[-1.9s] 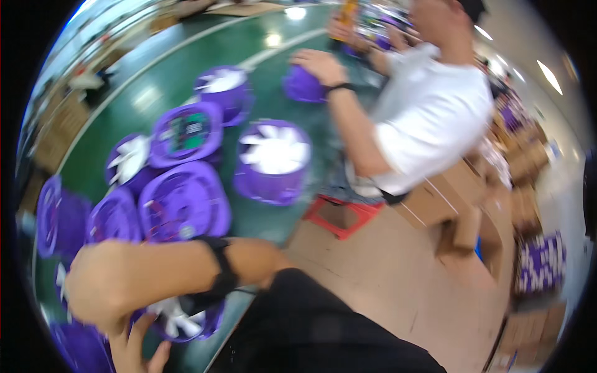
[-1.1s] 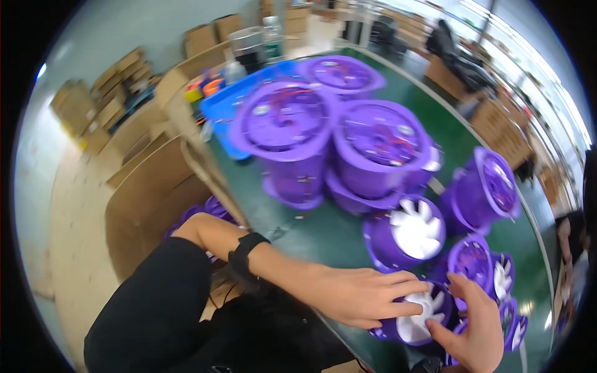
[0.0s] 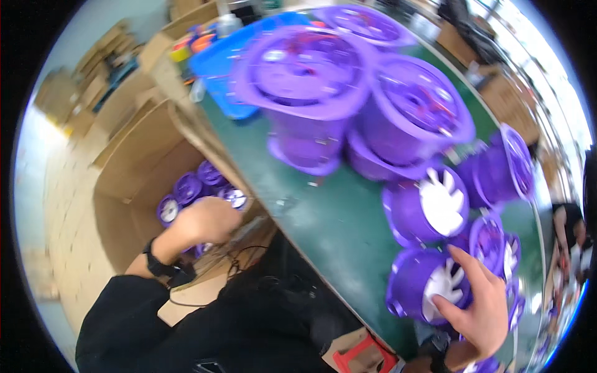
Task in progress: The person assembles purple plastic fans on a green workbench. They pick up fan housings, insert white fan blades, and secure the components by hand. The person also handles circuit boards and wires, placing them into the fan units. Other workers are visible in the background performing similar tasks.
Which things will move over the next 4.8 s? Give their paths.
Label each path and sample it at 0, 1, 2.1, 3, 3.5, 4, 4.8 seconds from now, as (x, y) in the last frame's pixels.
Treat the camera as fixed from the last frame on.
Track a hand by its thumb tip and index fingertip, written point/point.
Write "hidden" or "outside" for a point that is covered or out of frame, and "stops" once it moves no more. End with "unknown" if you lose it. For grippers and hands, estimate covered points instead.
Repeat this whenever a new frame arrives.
purple fan housing with white blades and pale inner plate: (429, 284) (424, 296) (393, 274) (396, 276) (398, 281) (394, 297) (393, 302)
left hand: (226, 236)/(219, 229) (381, 281)/(424, 250) (366, 253)/(406, 202) (362, 277)/(415, 204) (347, 291)/(420, 237) (385, 274)/(423, 261) (397, 266)/(418, 255)
right hand: (440, 303)/(454, 254) (412, 326)/(465, 309) (426, 306)/(443, 268) (407, 309)/(439, 280) (416, 308)/(443, 282) (435, 321)/(417, 294) (438, 332)/(424, 302)

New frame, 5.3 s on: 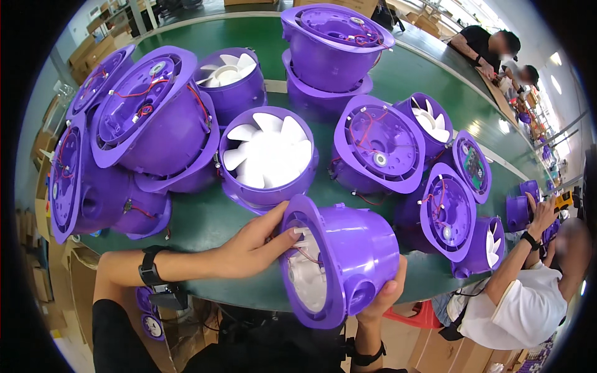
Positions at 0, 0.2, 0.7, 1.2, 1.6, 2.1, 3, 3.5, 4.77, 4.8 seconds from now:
purple fan housing with white blades and pale inner plate: (339, 262) (340, 259) (350, 258) (352, 259) (353, 259) (349, 261) (329, 255) (330, 255) (346, 268) (345, 267)
left hand: (299, 235)/(308, 207) (299, 239)/(308, 204) (305, 259)/(316, 207) (295, 261)/(316, 204) (293, 261)/(316, 205) (291, 262)/(313, 207) (274, 257)/(299, 203) (275, 256)/(300, 205) (302, 297)/(333, 229) (304, 297)/(332, 229)
right hand: (394, 284)/(374, 250) (398, 277)/(382, 243) (416, 264)/(404, 239) (420, 266)/(397, 246) (418, 266)/(396, 247) (415, 267)/(390, 248) (399, 263)/(368, 250) (398, 264)/(369, 252) (348, 322)/(349, 311) (347, 322)/(350, 310)

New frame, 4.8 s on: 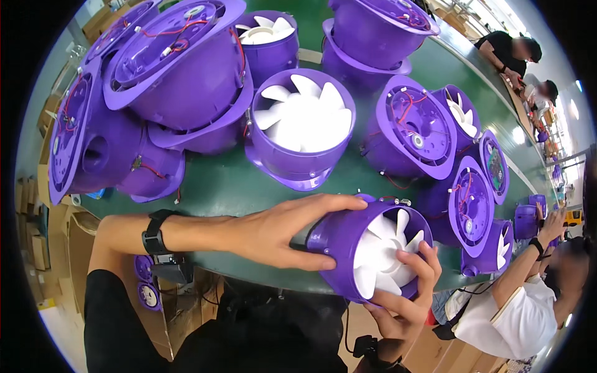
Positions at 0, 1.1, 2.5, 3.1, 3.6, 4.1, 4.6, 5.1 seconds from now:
purple fan housing with white blades and pale inner plate: (369, 249) (371, 273) (475, 195) (445, 178) (418, 181) (422, 195) (420, 213) (422, 256)
left hand: (324, 277)/(362, 207) (317, 309)/(350, 273) (460, 265)/(465, 63) (464, 174)/(414, 73) (331, 278)/(467, 140) (354, 278)/(475, 154) (353, 301)/(454, 175) (332, 338)/(463, 214)
right hand: (362, 308)/(368, 295) (354, 308)/(377, 304) (532, 215)/(488, 96) (463, 177)/(453, 103) (444, 148)/(438, 142) (436, 161)/(433, 144) (441, 197)/(455, 169) (441, 227)/(454, 180)

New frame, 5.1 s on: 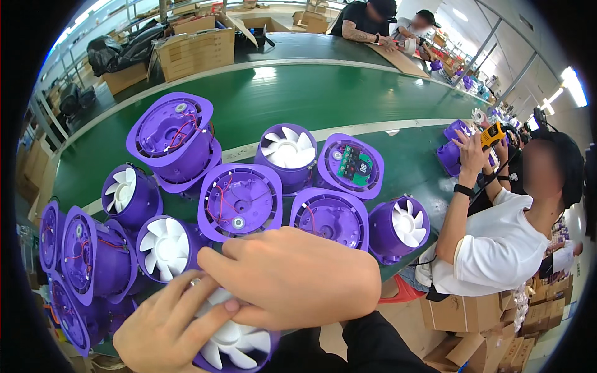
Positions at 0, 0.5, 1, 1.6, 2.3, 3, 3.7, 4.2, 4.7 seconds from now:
purple fan housing with white blades and pale inner plate: (233, 322) (235, 312) (242, 301) (245, 291) (250, 280) stops
purple fan housing with green circuit board: (350, 167) (350, 167) (350, 167) (350, 167) (350, 167) (350, 167) (350, 167) (353, 166) (367, 151)
left hand: (233, 372)/(232, 296) (243, 357)/(241, 286) (245, 337)/(255, 289) (239, 330)/(244, 295) (247, 310)/(261, 256) (213, 291)/(218, 253) (223, 306)/(231, 268) (223, 308)/(231, 269) (223, 311)/(232, 268)
right hand: (236, 302)/(230, 269) (257, 287)/(250, 258) (253, 319)/(224, 285) (246, 337)/(228, 303) (257, 353)/(256, 344) (295, 277)/(291, 268) (334, 186)/(320, 159) (346, 177)/(357, 139) (367, 158)/(371, 124)

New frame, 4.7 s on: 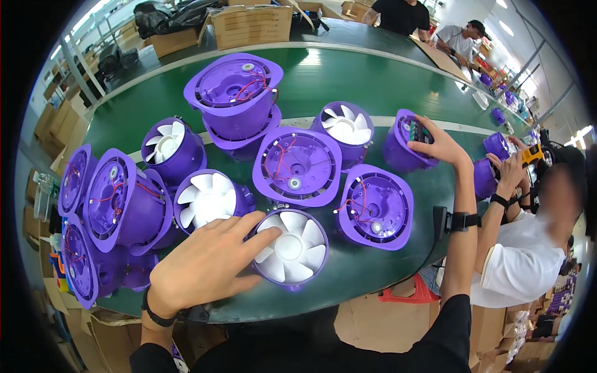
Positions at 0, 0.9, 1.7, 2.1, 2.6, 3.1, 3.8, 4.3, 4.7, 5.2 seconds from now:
purple fan housing with white blades and pale inner plate: (289, 247) (289, 247) (289, 247) (289, 247) (331, 265) (400, 246) (402, 240) stops
purple fan housing with red wires: (374, 208) (441, 208) (448, 208) stops
purple fan housing with white blades: (343, 131) (343, 131) (336, 137) (352, 123) (358, 118) stops
purple fan housing with red wires: (298, 168) (298, 168) (298, 168) (298, 168) (289, 179) (376, 174) (387, 166) stops
purple fan housing with white blades and hollow base: (211, 201) (211, 201) (211, 201) (211, 201) (211, 201) (211, 201) (211, 215) (307, 239) (290, 242) (299, 243)
left hand: (255, 278)/(276, 232) (254, 276)/(270, 226) (327, 159)/(333, 109) (343, 137)/(341, 99) (285, 212)/(316, 142) (388, 201)/(393, 151) (231, 244)/(221, 210) (246, 220)/(263, 218) (252, 243)/(255, 228) (274, 91)/(260, 63)
right hand: (411, 148)/(417, 116) (437, 219)/(443, 209) (391, 163)/(405, 138) (365, 202)/(375, 164) (326, 305)/(311, 295) (387, 271)/(388, 257) (374, 288)/(369, 284) (373, 282)/(383, 247) (321, 277)/(346, 238) (305, 284)/(305, 267)

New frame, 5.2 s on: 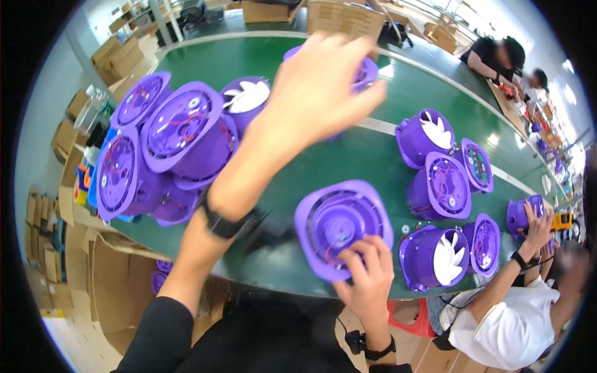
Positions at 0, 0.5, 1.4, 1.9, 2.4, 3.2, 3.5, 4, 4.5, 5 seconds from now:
purple fan housing with white blades and pale inner plate: (435, 258) (435, 258) (435, 258) (439, 254) (471, 231) (476, 228) stops
purple fan housing with white blades and hollow base: (343, 229) (388, 159) (379, 138) stops
purple fan housing with red wires: (334, 75) (307, 87) (325, 111) (381, 241) (369, 258) (444, 262) (447, 267) (454, 264) stops
purple fan housing with red wires: (316, 123) (316, 123) (316, 123) (316, 123) (316, 123) (292, 157) (348, 224) (390, 211) stops
purple fan housing with red wires: (187, 131) (187, 131) (187, 131) (187, 131) (187, 131) (187, 131) (187, 131) (187, 131) (190, 131) (207, 136)
left hand: (373, 84)/(365, 56) (326, 105)/(352, 65) (309, 184)/(314, 152) (347, 278)/(367, 267) (320, 289)/(341, 275) (281, 197)/(299, 167) (318, 259)/(350, 241) (319, 273)/(333, 261) (214, 147)/(197, 125) (215, 193)/(195, 163)
right hand: (335, 270)/(342, 253) (366, 180)/(377, 166) (351, 257)/(352, 244) (409, 276)/(430, 264) (466, 247)/(485, 240) (422, 294)/(438, 278) (426, 300)/(440, 282) (452, 297)/(458, 288) (357, 274)/(351, 268) (375, 260)/(372, 249)

